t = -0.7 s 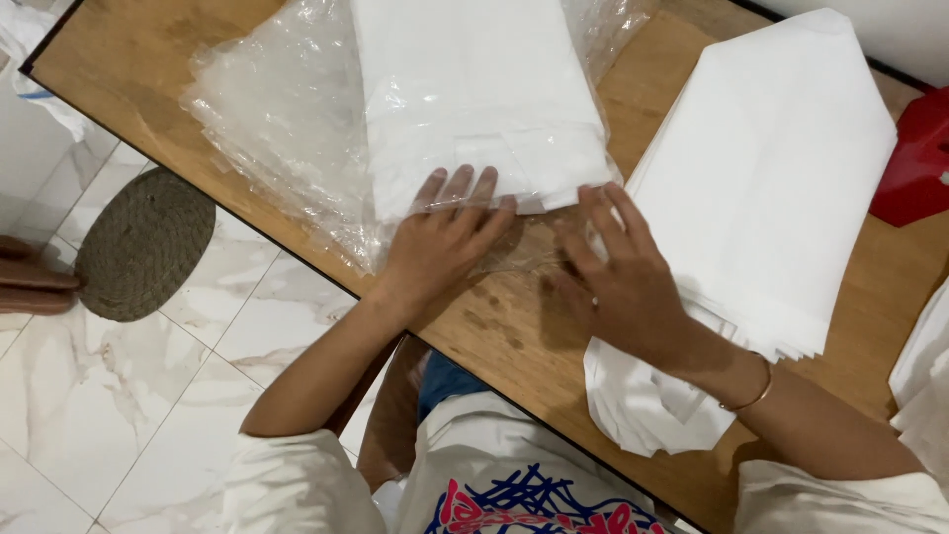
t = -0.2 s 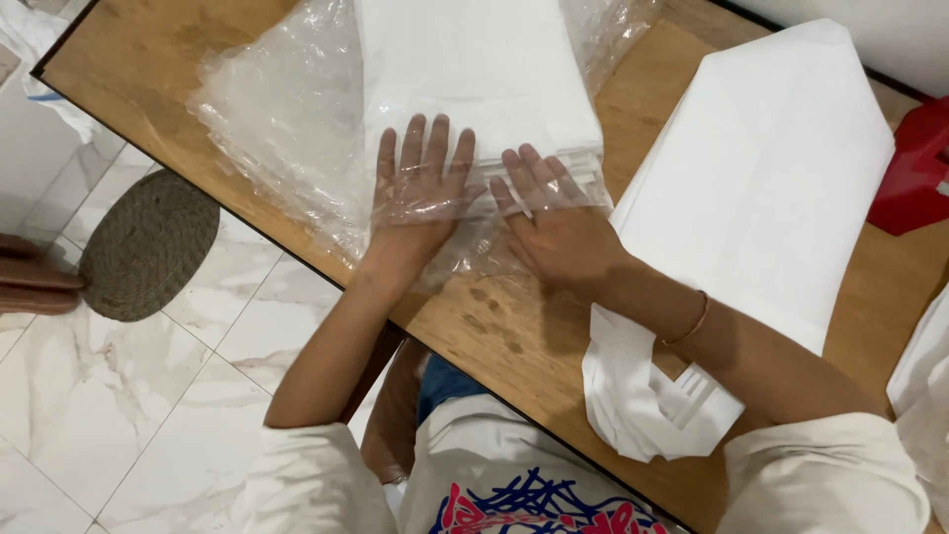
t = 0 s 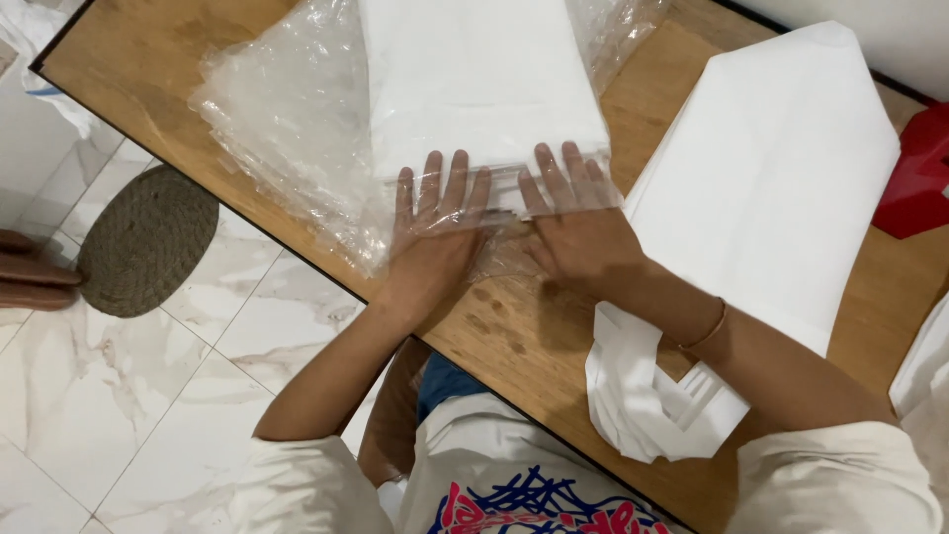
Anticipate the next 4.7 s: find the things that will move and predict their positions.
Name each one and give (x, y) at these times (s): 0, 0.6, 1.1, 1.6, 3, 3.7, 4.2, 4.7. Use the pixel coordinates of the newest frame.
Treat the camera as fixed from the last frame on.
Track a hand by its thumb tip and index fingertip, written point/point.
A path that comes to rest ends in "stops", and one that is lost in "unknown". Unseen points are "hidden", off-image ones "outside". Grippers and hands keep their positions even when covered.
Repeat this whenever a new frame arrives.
stack of folded white bags: (479, 71) (478, 81) (506, 63) stops
small bunch of white tote bags: (764, 193) (764, 193) (764, 193) (776, 202) (813, 194) (877, 149) (935, 185) (833, 175)
left hand: (498, 236)/(489, 177) (504, 246)/(494, 185) (706, 305)/(725, 239) (689, 234)/(672, 193) (696, 268)/(705, 210) (782, 162)/(821, 151) (857, 260)/(898, 242) (790, 241)/(847, 249)
right hand: (524, 246)/(518, 177) (527, 239)/(524, 171) (781, 295)/(804, 262) (815, 320)/(833, 309) (892, 359)/(902, 314) outside outside outside/(935, 196)

